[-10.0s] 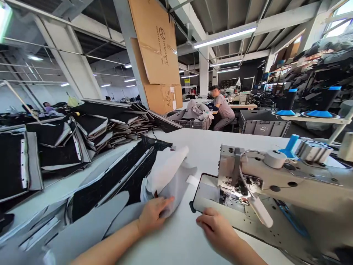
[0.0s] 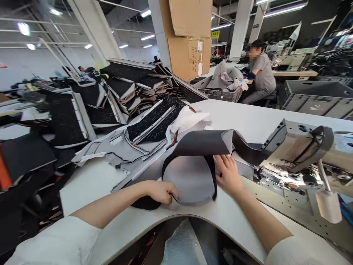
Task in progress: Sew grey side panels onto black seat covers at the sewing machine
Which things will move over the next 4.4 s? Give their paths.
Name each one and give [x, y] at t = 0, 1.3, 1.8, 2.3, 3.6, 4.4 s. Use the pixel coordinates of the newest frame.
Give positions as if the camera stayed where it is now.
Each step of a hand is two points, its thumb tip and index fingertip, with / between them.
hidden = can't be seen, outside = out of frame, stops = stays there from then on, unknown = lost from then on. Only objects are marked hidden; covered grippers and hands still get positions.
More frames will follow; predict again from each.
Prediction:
black and grey seat cover: [141, 144] [167, 135] hidden hidden [155, 160] hidden
dark grey side panel with light backing: [196, 166] [214, 166] [208, 181] [201, 200] [202, 205] [210, 220]
left hand: [169, 203]/[171, 205] [193, 145]/[193, 143] unknown
right hand: [217, 173]/[208, 162] [229, 197]/[219, 183] unknown

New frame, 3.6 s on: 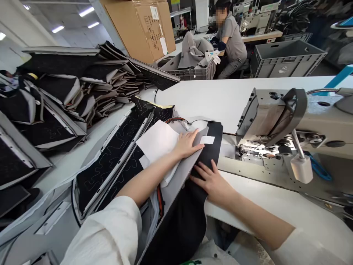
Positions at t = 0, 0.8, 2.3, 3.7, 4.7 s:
black and grey seat cover: [124, 173] hidden [133, 172] [169, 173] [171, 177]
dark grey side panel with light backing: [190, 202] [201, 214] [195, 216] [209, 242] [213, 245]
right hand: [203, 193]/[191, 178] [218, 205]/[204, 186] [205, 222]/[195, 205] [219, 228]/[210, 211] [219, 225]/[213, 210]

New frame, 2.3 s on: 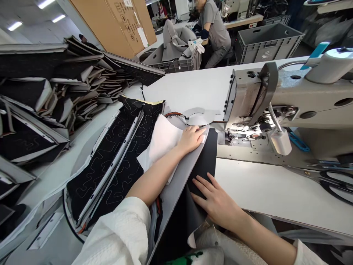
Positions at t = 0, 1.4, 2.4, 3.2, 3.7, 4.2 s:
black and grey seat cover: [121, 169] [149, 166] [149, 169] [149, 168] [151, 166] [151, 165]
dark grey side panel with light backing: [190, 202] [206, 223] [209, 225] [210, 223] [208, 220] [209, 220]
left hand: [201, 134]/[203, 129] [227, 147]/[230, 141] [228, 145]/[231, 142] [228, 144]/[230, 144] stops
right hand: [201, 206]/[189, 193] [214, 209]/[204, 196] [214, 206]/[207, 195] [216, 200]/[208, 188] [213, 202]/[207, 189] [217, 201]/[209, 189]

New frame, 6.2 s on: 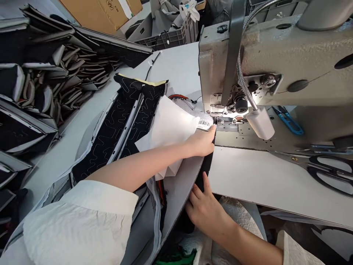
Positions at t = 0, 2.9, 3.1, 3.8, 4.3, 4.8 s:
black and grey seat cover: [135, 144] hidden [138, 150] [138, 150] [141, 151] [146, 137]
dark grey side panel with light backing: [190, 202] hidden [185, 220] [167, 221] [167, 227] [173, 209]

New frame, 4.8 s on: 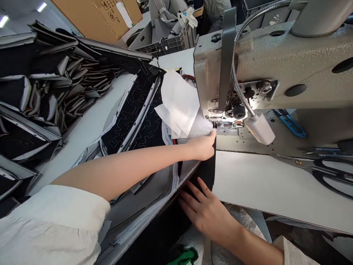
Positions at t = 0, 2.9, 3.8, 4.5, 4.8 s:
black and grey seat cover: [146, 144] [150, 133] [140, 136] [143, 138] [141, 140]
dark grey side panel with light backing: [174, 217] [157, 211] [158, 225] [174, 218] [167, 217]
left hand: [209, 149]/[213, 130] [202, 149]/[212, 131] [202, 179]/[206, 159] [193, 175]/[202, 150] [195, 174]/[206, 147]
right hand: [187, 210]/[179, 198] [186, 188]/[175, 181] [161, 245]/[150, 228] [183, 237]/[180, 216] [175, 204]/[169, 196]

